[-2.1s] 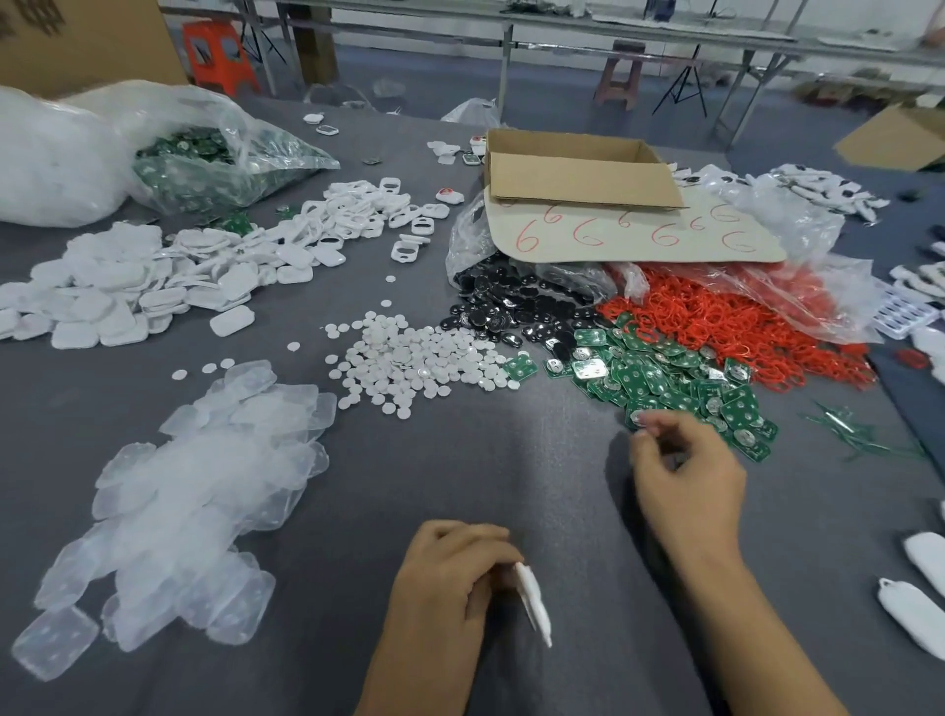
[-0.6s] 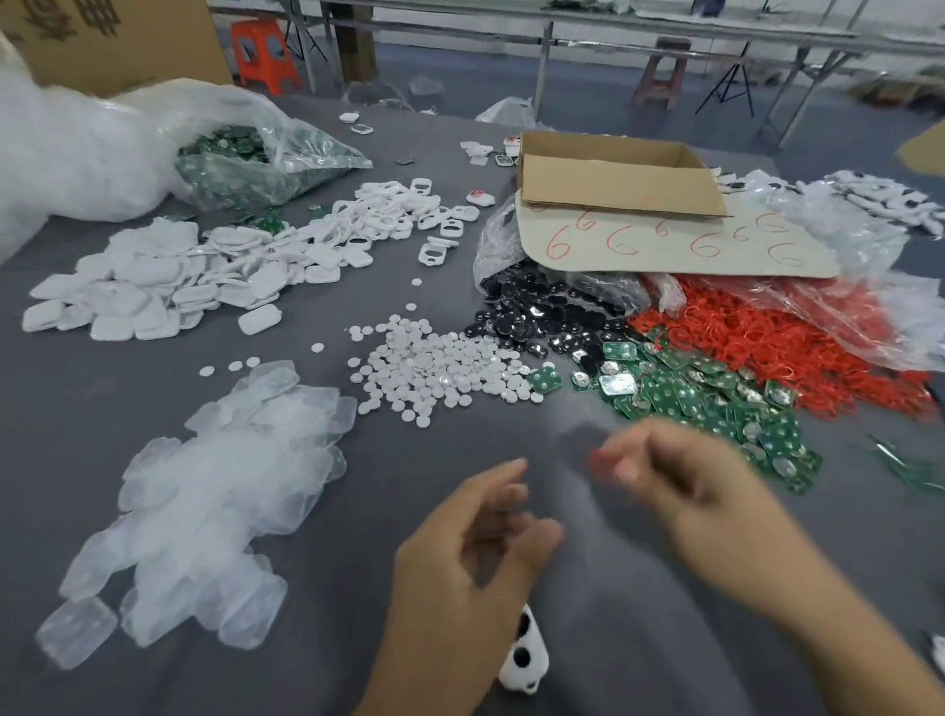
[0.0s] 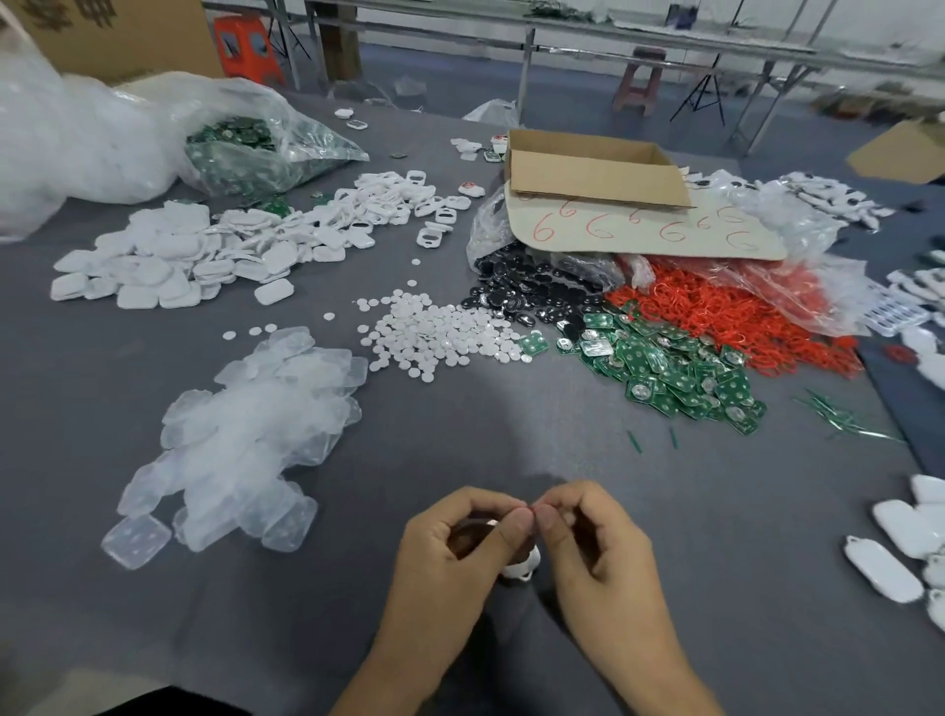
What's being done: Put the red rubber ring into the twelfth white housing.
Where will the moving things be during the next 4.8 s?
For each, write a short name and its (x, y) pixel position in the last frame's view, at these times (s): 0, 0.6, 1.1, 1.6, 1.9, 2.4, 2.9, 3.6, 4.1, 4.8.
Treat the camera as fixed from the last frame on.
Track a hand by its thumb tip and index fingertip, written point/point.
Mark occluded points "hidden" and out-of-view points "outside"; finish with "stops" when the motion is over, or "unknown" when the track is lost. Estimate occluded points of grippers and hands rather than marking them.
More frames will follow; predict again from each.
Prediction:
white housing with keyring loop: (520, 561) (512, 545) (514, 546) (517, 548) (517, 543) (517, 547) (518, 551) (510, 520) (513, 543) (513, 543)
red rubber ring: (530, 508) (532, 516) (510, 527) (504, 531) (507, 528) (506, 531) hidden hidden (510, 523) (510, 523)
left hand: (527, 519)/(529, 516) (527, 550)/(502, 491) (537, 573)/(492, 470) (529, 584)/(502, 498) (531, 578)/(501, 505) (535, 578)/(505, 510) (534, 576)/(515, 518) (518, 550)/(515, 490) (488, 464)/(506, 423) (543, 299)/(536, 277)
right hand: (539, 509)/(537, 520) (543, 526)/(531, 514) (519, 528)/(503, 526) (510, 541)/(506, 532) (520, 531)/(506, 522) (512, 541)/(504, 527) (506, 550)/(507, 520) (515, 539)/(504, 518) (531, 465)/(529, 448) (561, 296)/(556, 287)

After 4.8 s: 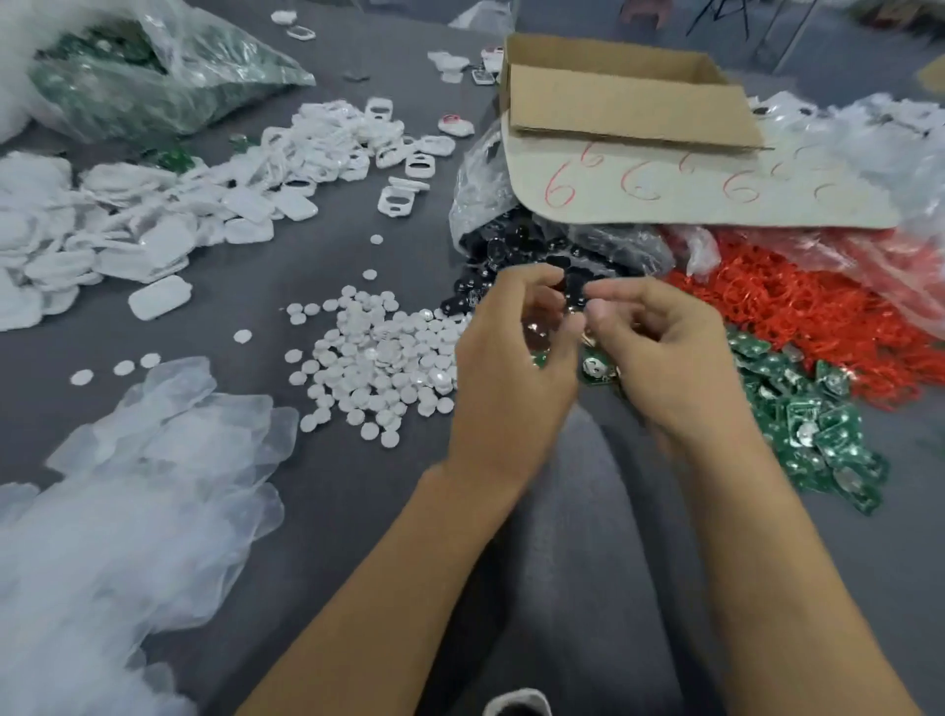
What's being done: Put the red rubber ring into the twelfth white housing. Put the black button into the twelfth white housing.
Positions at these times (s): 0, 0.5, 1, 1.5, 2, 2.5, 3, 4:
white housing with keyring loop: (518, 706) (518, 706) (518, 706) outside outside outside stops
black button: (576, 295) outside outside outside outside stops
green circuit board: hidden hidden hidden hidden hidden hidden (698, 455) (581, 494)
left hand: (567, 317)/(557, 282) outside/(561, 670) outside outside/(495, 682) outside outside/(556, 617) (557, 460)/(547, 445) (305, 510)/(300, 463)
right hand: (594, 308)/(587, 295) outside/(636, 692) outside outside outside/(509, 706) (705, 490)/(731, 449) (735, 437)/(713, 436) (427, 412)/(423, 387)

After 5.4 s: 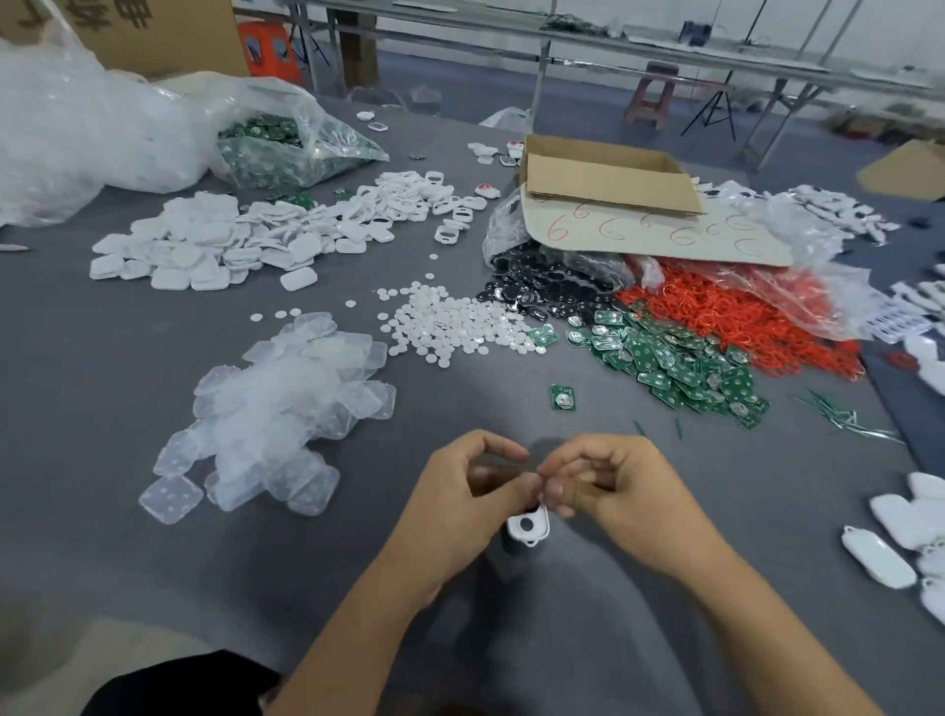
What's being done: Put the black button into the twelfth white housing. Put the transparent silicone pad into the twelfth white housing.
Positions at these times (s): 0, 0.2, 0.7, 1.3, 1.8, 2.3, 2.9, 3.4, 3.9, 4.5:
small round white button: (540, 480) (548, 498) (526, 522) (528, 523) (529, 524) (527, 522) (527, 522) (527, 522) (527, 522) hidden
transparent silicone pad: hidden hidden hidden hidden hidden hidden hidden hidden (464, 391) (534, 476)
left hand: (537, 479)/(526, 459) (542, 521)/(523, 449) (545, 553)/(521, 450) (536, 551)/(529, 476) (549, 550)/(526, 445) (378, 388)/(388, 386) (383, 383)/(372, 395) (386, 364)/(380, 380) (476, 405)/(455, 369) (538, 530)/(506, 435)
right hand: (548, 488)/(542, 481) (551, 494)/(546, 498) (526, 527)/(537, 525) (546, 515)/(522, 518) (533, 491)/(531, 488) (533, 429)/(521, 422) (547, 432)/(537, 423) (577, 441)/(569, 428) (475, 382)/(471, 369) (542, 457)/(538, 463)

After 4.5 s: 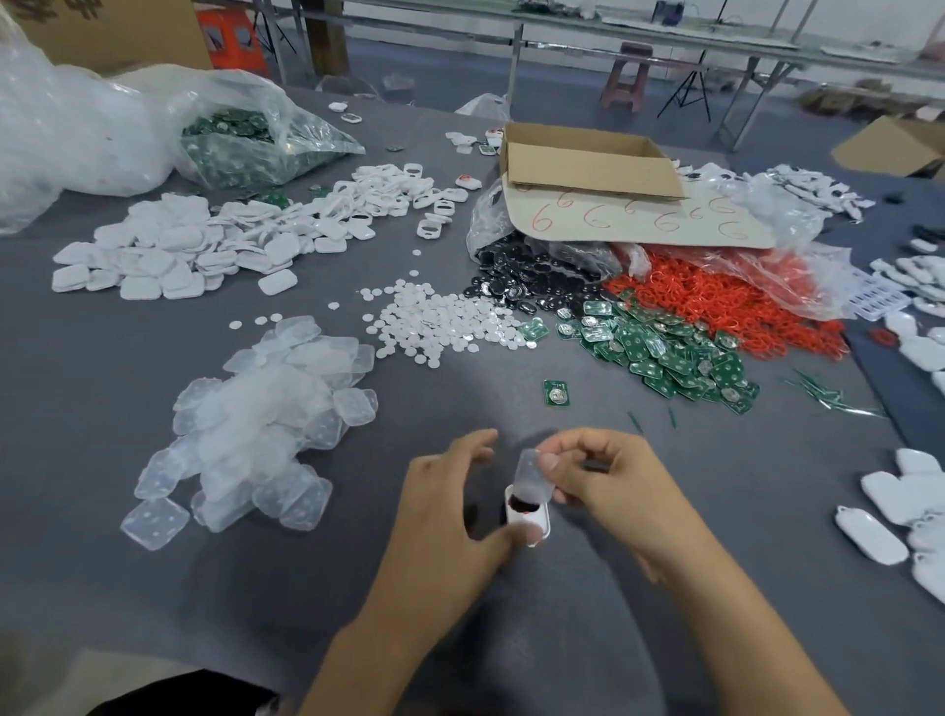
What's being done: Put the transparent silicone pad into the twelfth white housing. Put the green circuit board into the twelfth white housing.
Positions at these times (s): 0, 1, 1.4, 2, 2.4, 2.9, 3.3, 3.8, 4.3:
white housing with keyring loop: (527, 514) (521, 511) (516, 509) (521, 465) (520, 464) (523, 466) (523, 466) (514, 466) (512, 465)
black button: (523, 503) (516, 499) (514, 497) (518, 464) (517, 464) (516, 464) (515, 464) (514, 464) hidden
green circuit board: (555, 393) (555, 393) (555, 393) (560, 390) (572, 435) (538, 462) (535, 479) (535, 456) (519, 473)
transparent silicone pad: (533, 477) (521, 509) (517, 507) (520, 471) (520, 471) (519, 471) (518, 472) (517, 473) hidden
left hand: (540, 533)/(503, 437) (541, 552)/(511, 462) (540, 552)/(515, 477) (538, 503)/(521, 428) (545, 508)/(517, 433) (526, 458)/(521, 441) (528, 469)/(508, 441) (549, 517)/(498, 423) (540, 505)/(488, 415)
right hand: (539, 457)/(536, 464) (513, 492)/(526, 488) (531, 514)/(518, 502) (552, 399)/(553, 381) (584, 439)/(580, 430) (545, 474)/(548, 470) (542, 496)/(535, 457) (547, 442)/(532, 434) (521, 451)/(503, 450)

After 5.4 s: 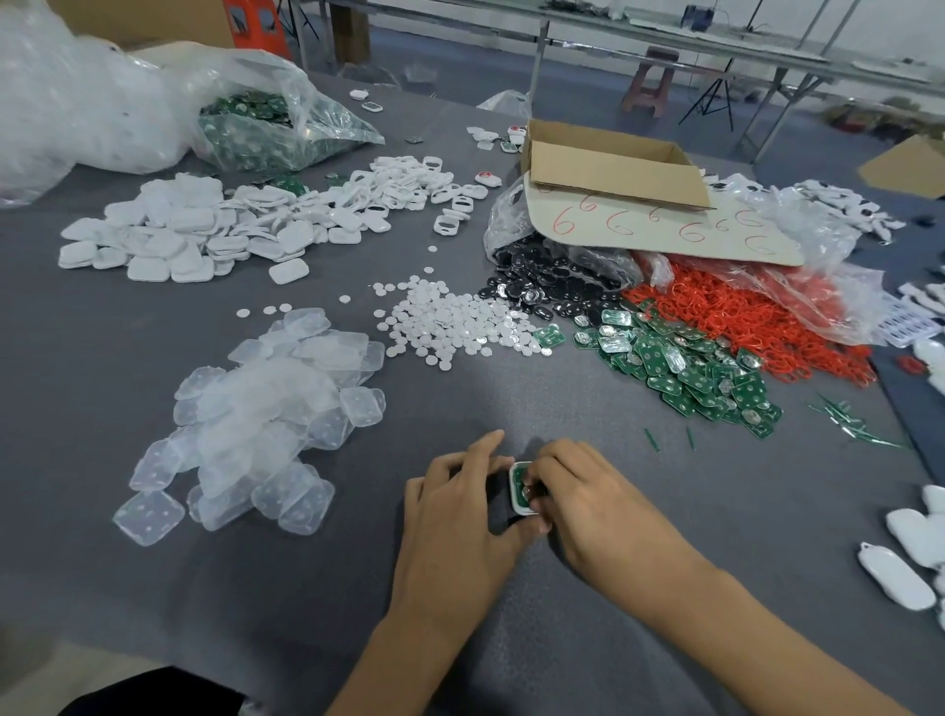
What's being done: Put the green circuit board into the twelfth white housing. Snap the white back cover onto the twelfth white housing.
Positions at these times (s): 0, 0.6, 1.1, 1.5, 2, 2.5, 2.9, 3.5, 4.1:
white back cover: (288, 272) (288, 272) (288, 272) (288, 272) (288, 272) (286, 244) (386, 355) (594, 482) (555, 491)
left hand: (549, 521)/(501, 431) (548, 518)/(511, 438) (545, 518)/(513, 439) (545, 524)/(506, 435) (283, 299)/(286, 277) (278, 260)/(281, 252) (366, 357)/(368, 327) (541, 513)/(498, 452) (542, 515)/(502, 430)
right hand: (547, 515)/(535, 499) (558, 528)/(537, 517) (544, 507)/(527, 496) (544, 493)/(526, 467) (315, 315)/(309, 307) (312, 256)/(304, 264) (409, 385)/(395, 352) (580, 507)/(575, 466) (560, 512)/(532, 470)

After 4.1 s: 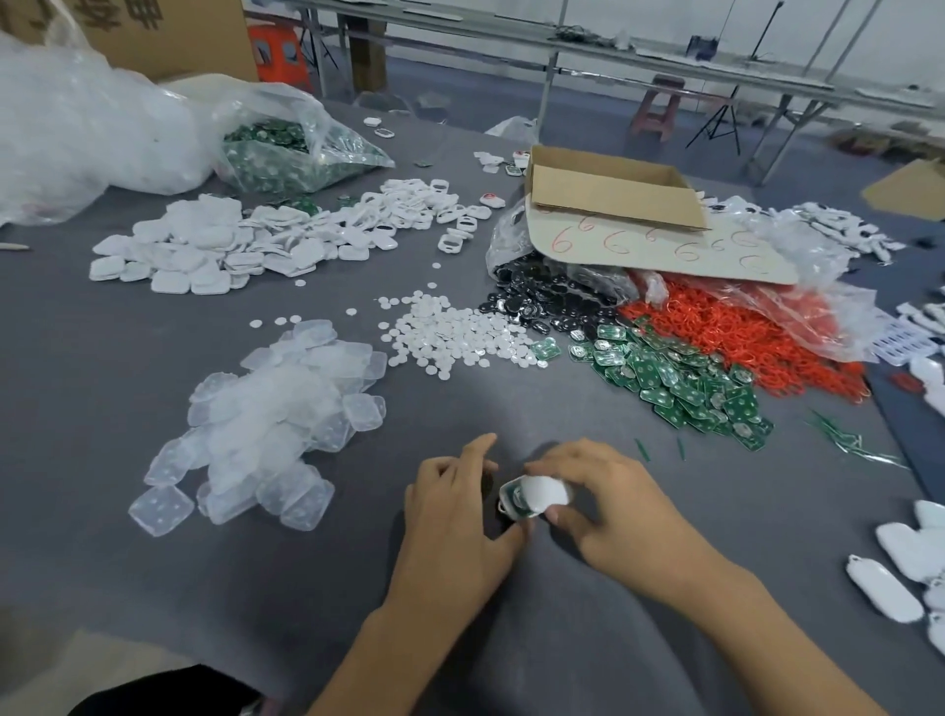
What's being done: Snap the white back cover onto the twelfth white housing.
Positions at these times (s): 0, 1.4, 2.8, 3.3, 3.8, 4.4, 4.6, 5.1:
white housing with keyring loop: (517, 499) (523, 500) (664, 540) (892, 584) hidden hidden hidden hidden
white back cover: (543, 495) (523, 494) (667, 536) (893, 581) hidden hidden hidden hidden
left hand: (532, 518)/(495, 436) (520, 491)/(514, 479) (654, 533)/(660, 515) (822, 578)/(854, 550) (409, 398)/(420, 393) (399, 261)/(405, 252) (426, 232)/(429, 233) (439, 229)/(437, 235)
right hand: (548, 515)/(522, 474) (552, 518)/(519, 458) (677, 535)/(677, 517) (916, 591)/(937, 586) (499, 425)/(502, 433) (427, 272)/(428, 255) (451, 245)/(447, 246) (450, 270)/(439, 254)

